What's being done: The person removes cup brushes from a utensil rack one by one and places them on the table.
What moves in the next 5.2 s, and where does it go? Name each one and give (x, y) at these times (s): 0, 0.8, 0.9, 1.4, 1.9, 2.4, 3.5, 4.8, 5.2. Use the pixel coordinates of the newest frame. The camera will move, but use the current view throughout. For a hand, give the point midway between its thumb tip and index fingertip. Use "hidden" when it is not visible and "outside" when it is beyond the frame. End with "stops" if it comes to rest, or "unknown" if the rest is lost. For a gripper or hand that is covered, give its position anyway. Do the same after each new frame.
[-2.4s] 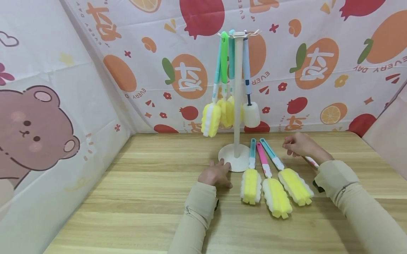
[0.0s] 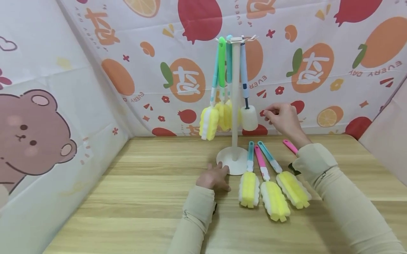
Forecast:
blue-handled white sponge brush: (245, 90) (245, 90) (245, 90) (245, 90) (245, 90) (245, 92) (245, 95) (251, 93) (256, 93)
right hand: (253, 112) (248, 107) (248, 107) (244, 104) (241, 103) (237, 101) (232, 99) (238, 97) (242, 96)

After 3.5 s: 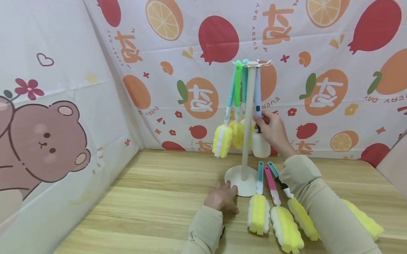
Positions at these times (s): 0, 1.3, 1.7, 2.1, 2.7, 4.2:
blue-handled white sponge brush: (258, 113) (265, 112) (270, 112) (272, 113) (276, 116) (287, 128)
right hand: (245, 117) (251, 115) (255, 114) (259, 117) (262, 118) (274, 129)

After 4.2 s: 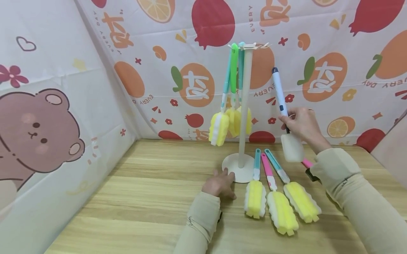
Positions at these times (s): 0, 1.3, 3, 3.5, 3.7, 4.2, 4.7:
blue-handled white sponge brush: (284, 116) (290, 132) (297, 150) (298, 155) (298, 158) (300, 164) (302, 169)
right hand: (271, 118) (277, 132) (281, 150) (284, 155) (285, 159) (286, 165) (288, 169)

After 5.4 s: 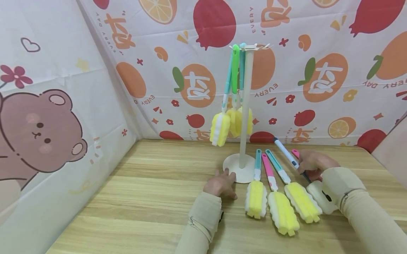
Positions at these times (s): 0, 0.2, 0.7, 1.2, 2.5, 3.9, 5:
right hand: (290, 172) (290, 173) (290, 174) (286, 170) (275, 154) (262, 138) (252, 125)

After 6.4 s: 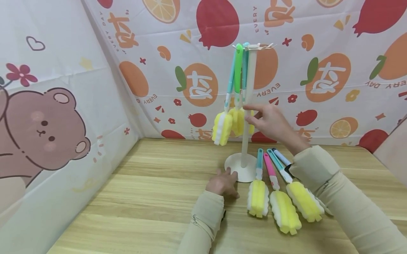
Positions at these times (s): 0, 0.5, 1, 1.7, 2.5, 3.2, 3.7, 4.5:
green-handled yellow sponge brush: (237, 92) (237, 92) (237, 92) (234, 96) (240, 101) (247, 100) stops
right hand: (234, 112) (229, 109) (225, 102) (222, 101) (226, 108) (236, 108) (229, 108) (232, 107)

